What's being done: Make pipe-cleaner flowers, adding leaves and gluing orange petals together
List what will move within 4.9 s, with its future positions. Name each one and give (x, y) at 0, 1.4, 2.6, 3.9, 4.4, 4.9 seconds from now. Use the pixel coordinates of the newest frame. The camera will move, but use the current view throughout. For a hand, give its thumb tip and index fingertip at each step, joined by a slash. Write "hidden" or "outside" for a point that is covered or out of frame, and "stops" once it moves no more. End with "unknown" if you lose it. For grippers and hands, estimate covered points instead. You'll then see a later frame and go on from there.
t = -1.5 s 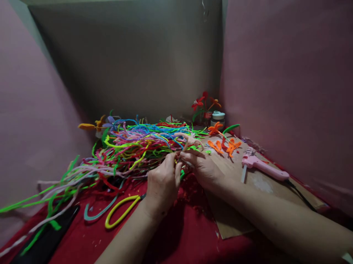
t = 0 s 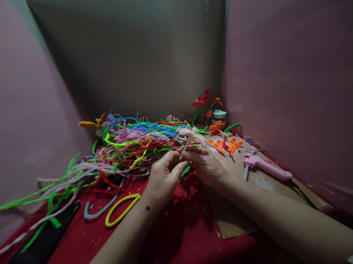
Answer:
left hand: (187, 162)/(186, 162) (183, 159)/(184, 164) (183, 158)/(179, 165) (182, 159)/(177, 163) (183, 162)/(178, 163) (182, 157)/(184, 157)
right hand: (183, 155)/(182, 152) (182, 158)/(178, 155) (182, 156)/(180, 153) (183, 157)/(181, 147) (184, 157)/(182, 142) (182, 157)/(183, 157)

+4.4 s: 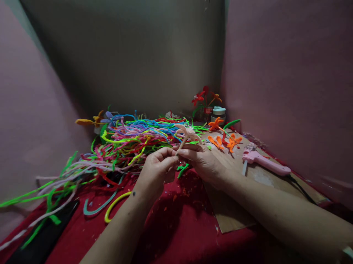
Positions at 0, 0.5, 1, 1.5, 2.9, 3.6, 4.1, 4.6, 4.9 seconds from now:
left hand: (181, 158)/(177, 160) (180, 153)/(182, 154) (183, 154)/(182, 158) (178, 156)/(182, 158) (176, 160)/(177, 160) (181, 154)/(181, 161) (185, 157)/(183, 154) (177, 157)/(181, 159) (182, 153)/(180, 161)
right hand: (182, 153)/(180, 138) (180, 153)/(181, 153) (181, 154)/(180, 145) (179, 154)/(179, 145) (181, 154)/(177, 151) (180, 153)/(177, 153) (182, 150)/(183, 146) (180, 151)/(178, 149) (181, 152)/(177, 149)

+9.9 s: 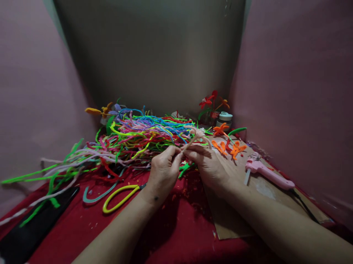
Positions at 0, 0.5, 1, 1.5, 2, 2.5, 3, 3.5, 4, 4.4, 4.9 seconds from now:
left hand: (182, 154)/(184, 158) (183, 152)/(184, 158) (187, 153)/(185, 162) (184, 153)/(187, 159) (186, 153)/(185, 161) (189, 157)/(188, 155) (183, 154)/(186, 158) (185, 153)/(184, 161) (185, 156)/(187, 158) (183, 153)/(185, 158) (186, 152)/(184, 161)
right hand: (184, 152)/(185, 155) (184, 153)/(181, 152) (187, 155)/(185, 151) (186, 152)/(186, 150) (187, 153)/(185, 148) (188, 151)/(189, 149) (186, 152)/(183, 149) (187, 153)/(187, 147) stops

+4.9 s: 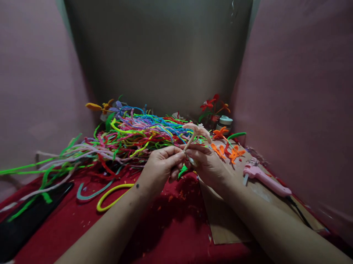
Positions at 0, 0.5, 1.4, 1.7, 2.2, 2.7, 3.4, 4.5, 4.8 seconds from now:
right hand: (187, 154)/(186, 148) (187, 152)/(185, 149) (186, 154)/(184, 150) (186, 154)/(184, 151) (186, 156)/(184, 152) (188, 153)/(190, 149) (185, 154)/(185, 153) (187, 154)/(185, 150) (185, 154)/(181, 155)

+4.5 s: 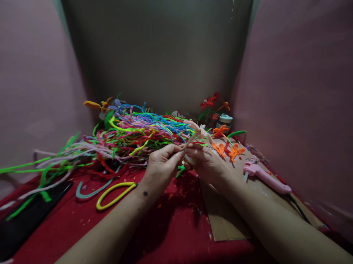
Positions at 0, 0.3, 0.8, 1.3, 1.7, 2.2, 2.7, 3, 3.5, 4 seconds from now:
right hand: (187, 152)/(185, 148) (184, 152)/(181, 153) (186, 152)/(180, 147) (187, 151)/(186, 149) (184, 150)/(182, 151) (184, 150)/(180, 152) (185, 153)/(181, 149) (185, 151)/(181, 152) (187, 150)/(184, 150) (185, 150)/(184, 150)

